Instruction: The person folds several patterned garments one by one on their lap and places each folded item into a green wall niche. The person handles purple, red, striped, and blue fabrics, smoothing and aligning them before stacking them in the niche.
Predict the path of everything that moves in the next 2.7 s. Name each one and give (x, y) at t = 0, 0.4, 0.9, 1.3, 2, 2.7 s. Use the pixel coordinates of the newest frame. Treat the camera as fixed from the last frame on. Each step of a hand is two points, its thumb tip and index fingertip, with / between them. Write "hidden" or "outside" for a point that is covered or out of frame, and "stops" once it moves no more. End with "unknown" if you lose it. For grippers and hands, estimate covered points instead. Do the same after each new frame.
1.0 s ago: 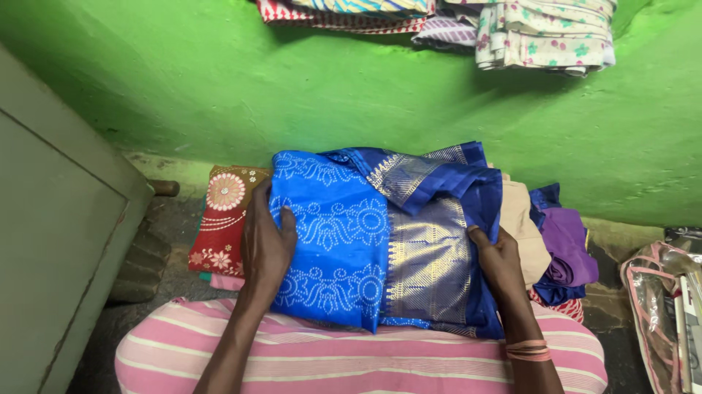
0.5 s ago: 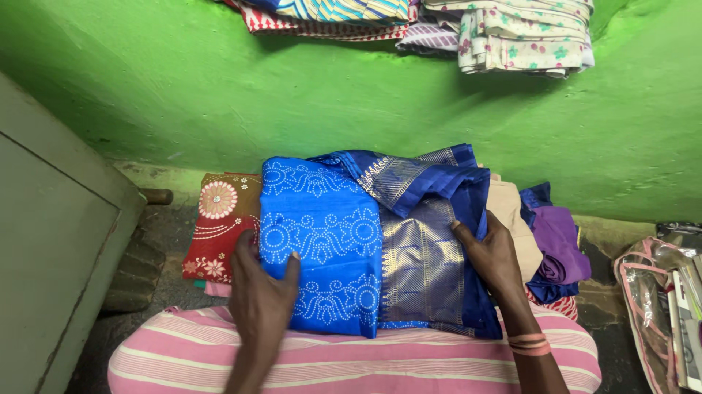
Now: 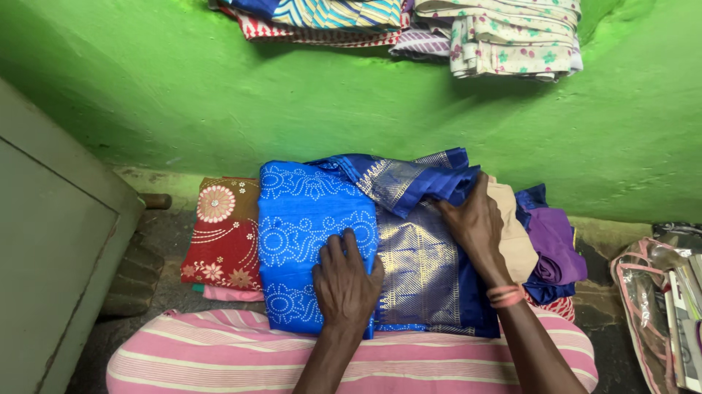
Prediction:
left hand: (376, 259)/(348, 234) (316, 244)/(318, 237) (261, 260)/(266, 239) (196, 263)/(216, 251) (230, 252)/(245, 234) (374, 244)/(346, 207)
right hand: (432, 198)/(475, 177) (452, 168)/(471, 180) (442, 175)/(465, 183) (446, 173)/(460, 179) (441, 174)/(456, 181) (442, 160)/(460, 181)

